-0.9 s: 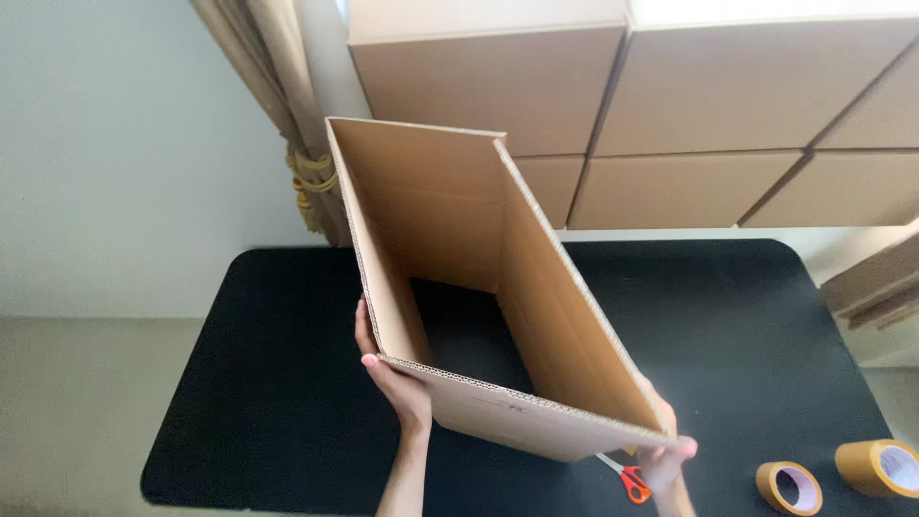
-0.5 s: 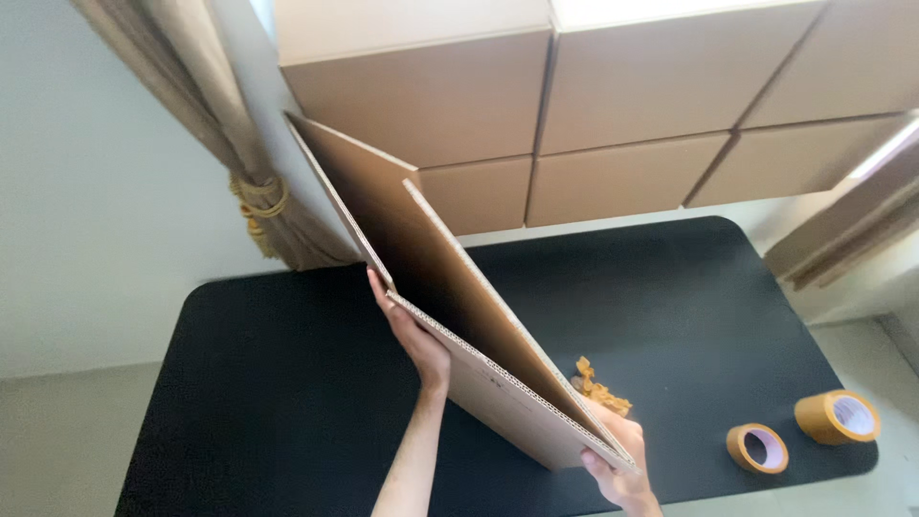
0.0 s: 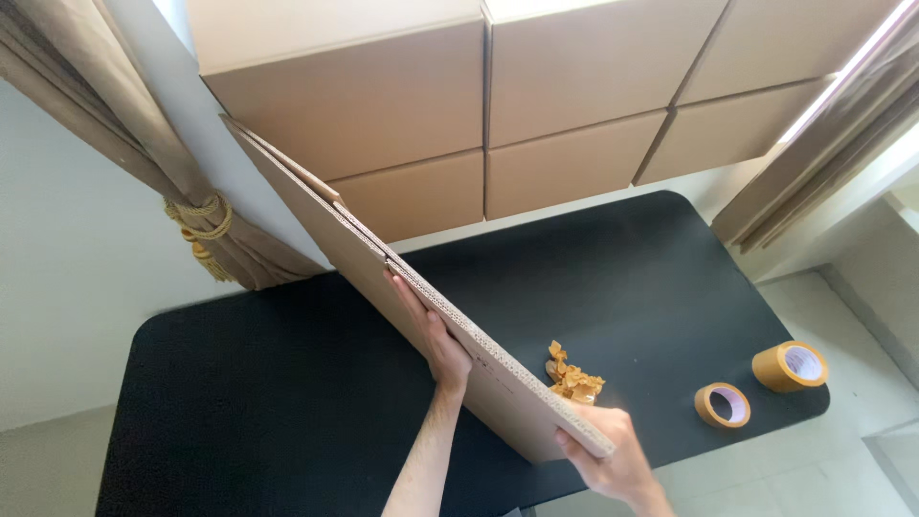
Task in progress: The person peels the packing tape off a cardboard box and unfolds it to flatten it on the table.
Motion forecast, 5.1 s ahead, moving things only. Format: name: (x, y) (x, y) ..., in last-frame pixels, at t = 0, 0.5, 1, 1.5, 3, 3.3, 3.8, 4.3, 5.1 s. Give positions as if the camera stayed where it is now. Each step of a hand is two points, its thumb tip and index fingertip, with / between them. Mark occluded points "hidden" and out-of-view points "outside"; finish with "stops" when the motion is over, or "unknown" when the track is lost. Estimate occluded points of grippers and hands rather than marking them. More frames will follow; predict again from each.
brown cardboard box: (424, 309) (422, 302) (461, 310) (449, 374) outside outside (294, 481) (284, 462) (273, 389)
left hand: (427, 313)/(391, 280) (466, 389)/(453, 373) (462, 435)/(478, 433) outside outside outside outside outside (325, 479)/(348, 506)
right hand: (560, 432)/(556, 433) (572, 409)/(542, 374) (668, 397)/(653, 364) (714, 425)/(696, 398) (433, 394)/(456, 408) (385, 370)/(397, 377) (373, 370)/(377, 347) (353, 372)/(355, 327) (369, 415)/(364, 374)

